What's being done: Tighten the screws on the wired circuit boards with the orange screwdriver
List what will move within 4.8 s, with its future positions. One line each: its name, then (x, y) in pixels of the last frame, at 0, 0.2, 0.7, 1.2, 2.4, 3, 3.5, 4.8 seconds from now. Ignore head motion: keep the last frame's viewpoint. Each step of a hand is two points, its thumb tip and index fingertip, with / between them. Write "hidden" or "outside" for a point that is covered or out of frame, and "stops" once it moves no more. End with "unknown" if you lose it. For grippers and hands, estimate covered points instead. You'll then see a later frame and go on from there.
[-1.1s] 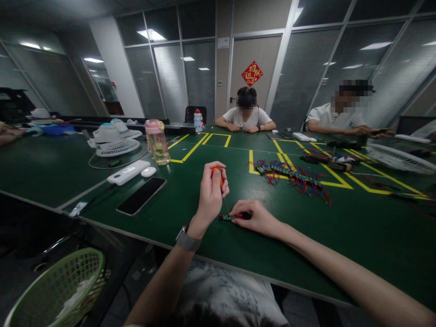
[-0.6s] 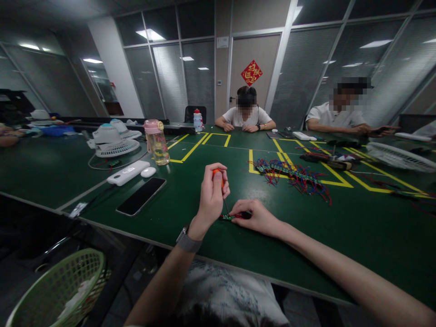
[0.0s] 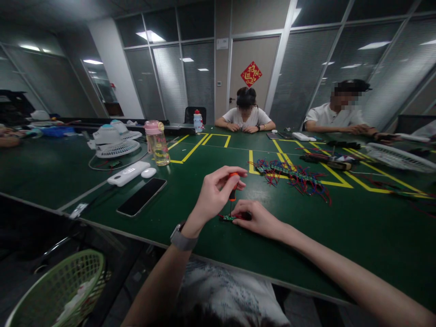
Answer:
orange screwdriver: (233, 189) (235, 186) (232, 187) (230, 185) (222, 176) (226, 180) stops
small green circuit board with red wires: (230, 218) (230, 218) (229, 218) (229, 216) (225, 204) stops
left hand: (240, 175)/(248, 173) (246, 175)/(249, 173) (234, 174)/(244, 166) (233, 173)/(237, 160) (225, 164)/(231, 156) (235, 170)/(237, 161) (230, 167)/(236, 157) (232, 168)/(233, 161)
right hand: (234, 222)/(231, 219) (234, 222)/(230, 220) (233, 221)/(229, 220) (233, 220)/(228, 218) (230, 207)/(225, 205) stops

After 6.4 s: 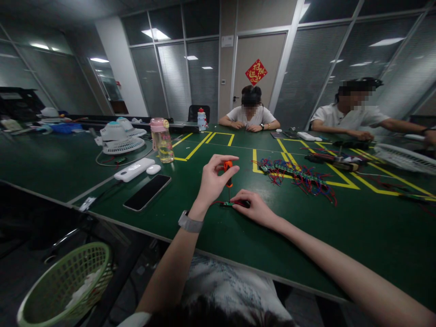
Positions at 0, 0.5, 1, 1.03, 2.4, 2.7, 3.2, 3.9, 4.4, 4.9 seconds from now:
left hand: (239, 168)/(238, 157) (238, 167)/(239, 160) (231, 161)/(236, 155) (230, 161)/(237, 153) (238, 167)/(239, 157) stops

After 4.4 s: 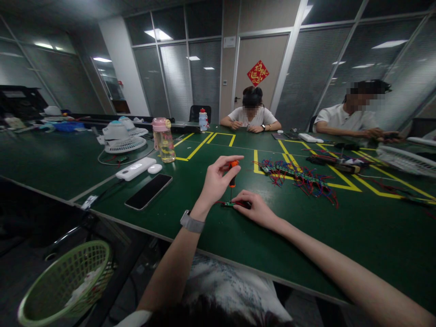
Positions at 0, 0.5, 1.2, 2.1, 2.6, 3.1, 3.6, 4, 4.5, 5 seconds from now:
left hand: (241, 167)/(243, 158) (238, 166)/(240, 159) (239, 167)/(240, 157) (238, 165)/(238, 158) (234, 162)/(239, 156) (231, 160)/(238, 152) (237, 164)/(240, 156) stops

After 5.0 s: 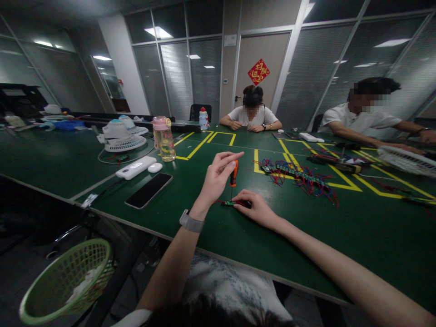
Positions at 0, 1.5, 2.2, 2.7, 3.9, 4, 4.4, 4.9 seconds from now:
left hand: (237, 163)/(243, 155) (238, 164)/(242, 158) (241, 169)/(241, 160) (237, 165)/(239, 157) (233, 164)/(238, 151) (235, 165)/(239, 153) (233, 165)/(238, 152) (229, 161)/(235, 151)

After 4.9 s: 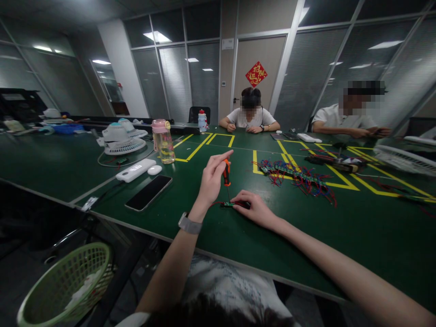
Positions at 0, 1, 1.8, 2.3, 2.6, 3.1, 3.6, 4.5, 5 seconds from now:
left hand: (227, 162)/(233, 153) (228, 162)/(234, 152) (229, 164)/(237, 154) (235, 169)/(237, 158) (231, 165)/(237, 154) (232, 166)/(241, 155) (231, 165)/(233, 153) (237, 170)/(235, 155) (236, 169)/(234, 157)

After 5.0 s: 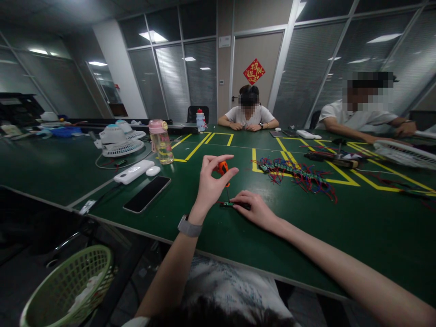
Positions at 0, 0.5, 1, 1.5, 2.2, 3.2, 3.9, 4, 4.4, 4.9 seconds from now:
orange screwdriver: (225, 177) (230, 176) (228, 178) (223, 175) (210, 198) (210, 191) (192, 183) stops
small green circuit board with red wires: (228, 203) (229, 204) (229, 204) (228, 204) (230, 204) (234, 198) (247, 207) (255, 208) (352, 219) hidden
left hand: (235, 168)/(232, 156) (235, 170)/(236, 158) (237, 170)/(235, 155) (231, 166)/(226, 153) (228, 207)/(231, 198) (228, 193)/(232, 182) (197, 171)/(203, 169) (198, 171)/(203, 169) (199, 173)/(205, 171) (200, 173)/(206, 171)
right hand: (234, 205)/(228, 204) (235, 206)/(228, 204) (235, 205)/(228, 201) (235, 206)/(230, 206) (235, 206)/(230, 207) (238, 199)/(236, 200) (251, 206)/(250, 209) (259, 207)/(257, 210) (359, 223)/(359, 220) unknown

